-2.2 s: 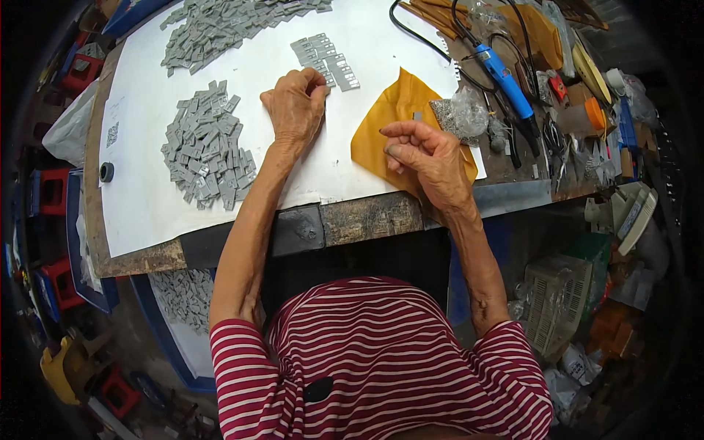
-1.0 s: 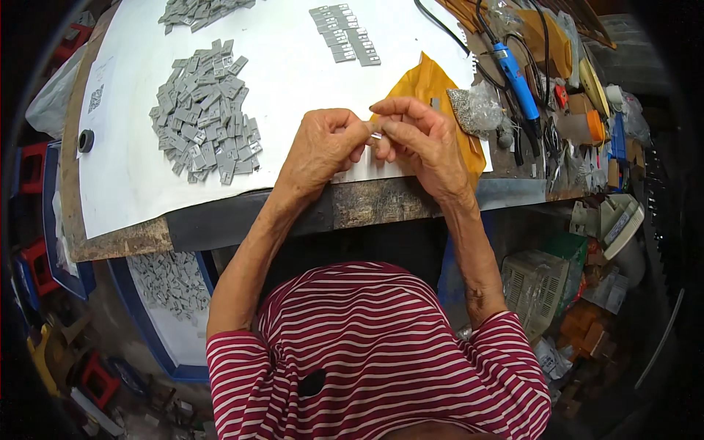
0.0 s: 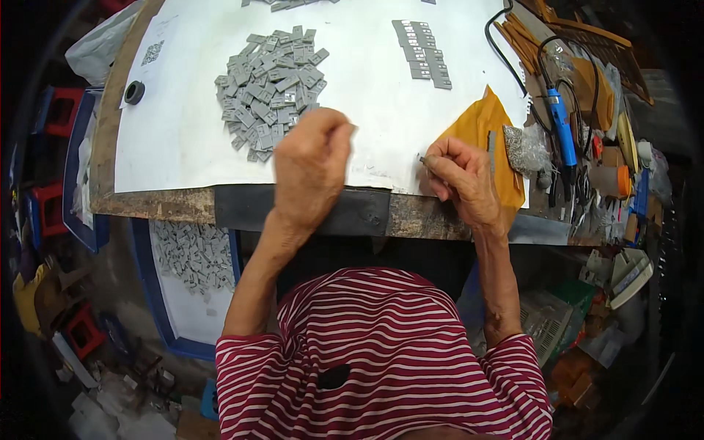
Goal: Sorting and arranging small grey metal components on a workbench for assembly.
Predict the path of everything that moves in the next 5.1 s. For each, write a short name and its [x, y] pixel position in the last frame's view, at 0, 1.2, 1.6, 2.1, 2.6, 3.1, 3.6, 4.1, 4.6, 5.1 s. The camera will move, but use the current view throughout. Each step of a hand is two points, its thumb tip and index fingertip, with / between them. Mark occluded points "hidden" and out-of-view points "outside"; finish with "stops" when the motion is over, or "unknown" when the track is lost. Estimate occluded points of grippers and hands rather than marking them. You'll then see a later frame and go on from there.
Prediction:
small grey rectangular plate: hidden hidden [403, 144] [444, 163] [428, 163] [439, 165] [444, 170] stops
tiny metal clip: [422, 159] [433, 176] [442, 166] [449, 166] [444, 167] [447, 168] [452, 171] [448, 173] stops
left hand: [347, 129]/[346, 131] [339, 132]/[344, 125] [383, 149]/[390, 125] [441, 166]/[440, 145] [430, 151]/[438, 141] [431, 165]/[434, 144] [434, 166]/[441, 160] [438, 169]/[443, 166] [442, 167]/[447, 163] [437, 164]/[443, 160]
right hand: [431, 158]/[429, 165] [441, 175]/[439, 179] [448, 168]/[446, 171] [456, 167]/[450, 168] [451, 169]/[447, 170] [456, 171]/[454, 174] [459, 174]/[459, 178] [456, 176]/[455, 178] [455, 169]/[449, 167] [452, 167]/[448, 167]

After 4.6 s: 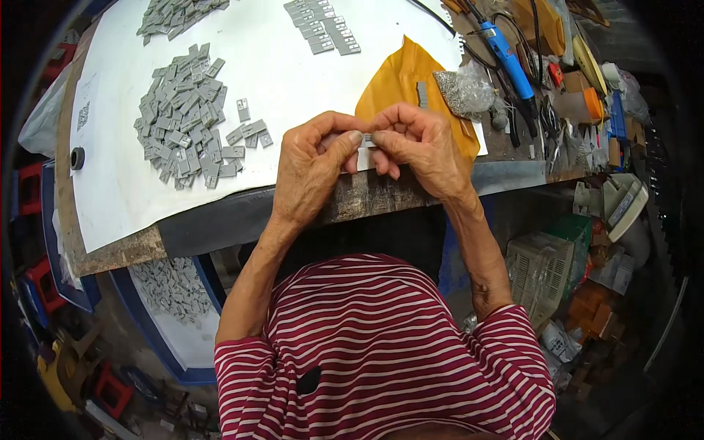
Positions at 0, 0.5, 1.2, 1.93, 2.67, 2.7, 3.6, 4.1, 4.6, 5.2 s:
small grey rectangular plate: [366, 140] [364, 138] [356, 124] [329, 68] [329, 63] [329, 62] [329, 56] stops
tiny metal clip: [370, 139] [368, 137] [361, 123] hidden hidden hidden hidden hidden hidden hidden
left hand: [360, 136]/[368, 131] [355, 135]/[362, 128] [349, 134]/[350, 116] [326, 76]/[322, 69] [326, 72]/[320, 65] [326, 71]/[320, 64] [325, 59]/[319, 53] [253, 67]/[256, 60] [246, 122]/[249, 111] [253, 126]/[253, 121]
right hand: [377, 134]/[372, 134] [374, 133]/[371, 134] [376, 115]/[361, 117] [422, 122]/[406, 117] [449, 113]/[436, 108] [450, 111]/[437, 107] [427, 85]/[427, 80] [430, 83]/[426, 78] [428, 82]/[427, 78] [430, 84]/[431, 81]

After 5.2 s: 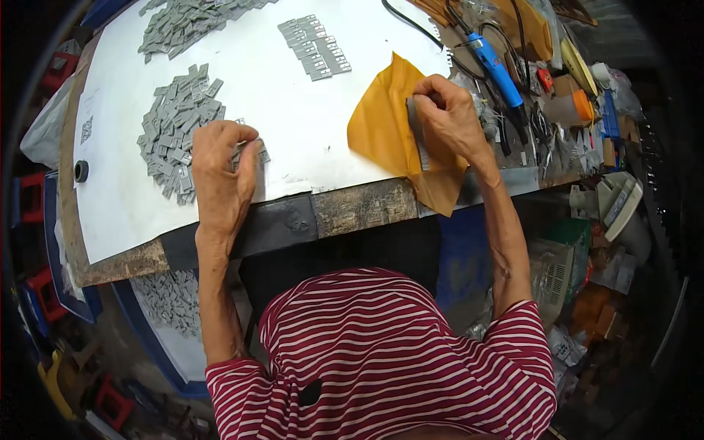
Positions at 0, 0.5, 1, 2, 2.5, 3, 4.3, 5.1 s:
small grey rectangular plate: [242, 147] [337, 144] [339, 143] [341, 151] [342, 149] [330, 106] [326, 83] [324, 82]
tiny metal clip: hidden [382, 120] [356, 139] [349, 149] [349, 147] hidden hidden hidden
left hand: [252, 144]/[252, 139] [336, 138]/[337, 128] [328, 137]/[333, 129] [335, 147]/[340, 140] [340, 157]/[342, 141] [327, 113]/[322, 103] [321, 88]/[317, 81] [275, 97]/[275, 90]
right hand: [420, 98]/[421, 96] [395, 119]/[389, 116] [364, 140]/[356, 133] [355, 151]/[352, 144] [356, 145]/[353, 142] [381, 124]/[369, 119] [431, 128]/[420, 124] [417, 99]/[416, 94]

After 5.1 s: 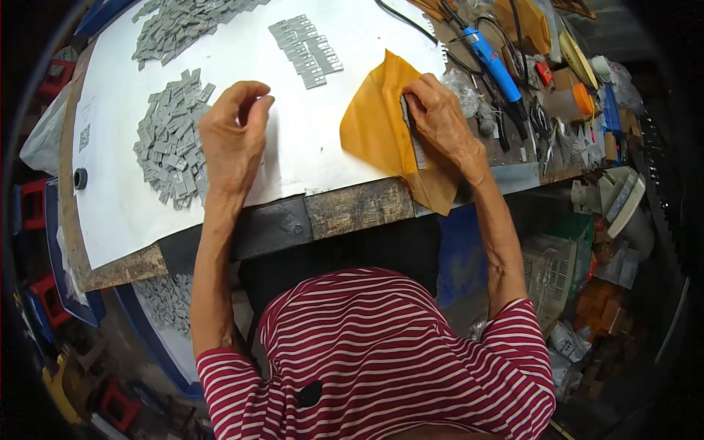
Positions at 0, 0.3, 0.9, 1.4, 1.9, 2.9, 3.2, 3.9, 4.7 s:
small grey rectangular plate: hidden hidden hidden [231, 132] [305, 139] [343, 152] [343, 155] [352, 171] [357, 175]
tiny metal clip: hidden hidden hidden [393, 113] [366, 138] [356, 161] [352, 168] [358, 170] [359, 173]
left hand: [267, 101]/[266, 93] [219, 132]/[219, 123] [228, 134]/[235, 120] [231, 136]/[232, 122] [302, 136]/[303, 123] [344, 157]/[347, 134] [345, 161]/[346, 135] [344, 166]/[350, 155] [351, 172]/[353, 163]
right hand: [411, 97]/[411, 92] [416, 96]/[412, 92] [417, 96]/[416, 92] [398, 115]/[396, 114] [376, 136]/[366, 130] [367, 161]/[359, 155] [363, 166]/[355, 161] [368, 169]/[361, 163] [365, 172]/[362, 166]

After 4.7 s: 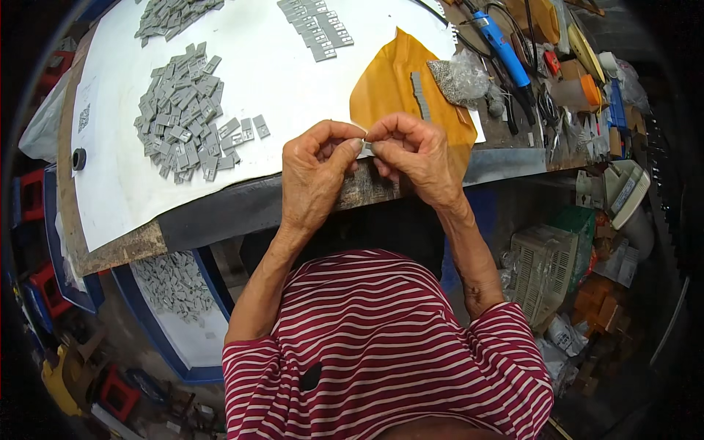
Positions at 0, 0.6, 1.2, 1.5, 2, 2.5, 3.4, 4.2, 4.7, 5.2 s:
small grey rectangular plate: [366, 146] [361, 138] [322, 75] [331, 70] [331, 70] [331, 62] stops
small grey rectangular plate: hidden hidden hidden hidden hidden hidden [262, 125] [260, 124] [321, 121] [340, 128]
left hand: [360, 144]/[362, 135] [354, 145]/[358, 125] [325, 84]/[318, 75] [328, 78]/[324, 71] [328, 77]/[324, 71] [326, 69]/[321, 67] [220, 99]/[220, 92] [266, 133]/[263, 116] [319, 118]/[319, 107] [332, 125]/[334, 126]
right hand: [374, 145]/[371, 139] [374, 132]/[370, 129] [400, 114]/[386, 107] [408, 120]/[395, 113] [425, 121]/[414, 113] [442, 84]/[433, 82] [427, 73]/[423, 71] [425, 83]/[423, 81] [375, 112]/[370, 115] [375, 119]/[368, 116]

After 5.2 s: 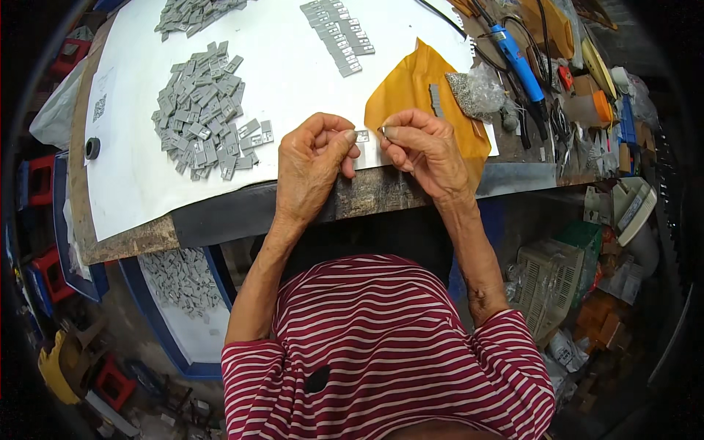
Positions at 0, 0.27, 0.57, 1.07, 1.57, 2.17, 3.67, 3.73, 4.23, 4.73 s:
small grey rectangular plate: [360, 136] [361, 139] [367, 146] [370, 152] [376, 151] [369, 132] [289, 8] [288, 7] [293, 1] [293, 1]
tiny metal clip: [382, 130] [378, 135] [375, 143] [376, 149] [381, 150] [374, 132] hidden hidden hidden hidden
left hand: [352, 133]/[354, 134] [350, 134]/[357, 132] [355, 138]/[365, 135] [362, 150]/[372, 147] [370, 154]/[374, 143] [358, 142]/[361, 126] [283, 17]/[279, 9] [282, 18]/[278, 10] [284, 68]/[288, 56] [300, 140]/[306, 117]
right hand: [393, 129]/[387, 126] [390, 138]/[382, 132] [382, 147]/[379, 136] [382, 154]/[382, 146] [386, 148]/[385, 138] [387, 128]/[379, 127] [571, 345]/[593, 346] [594, 394]/[617, 398] [599, 439]/[604, 438] unknown

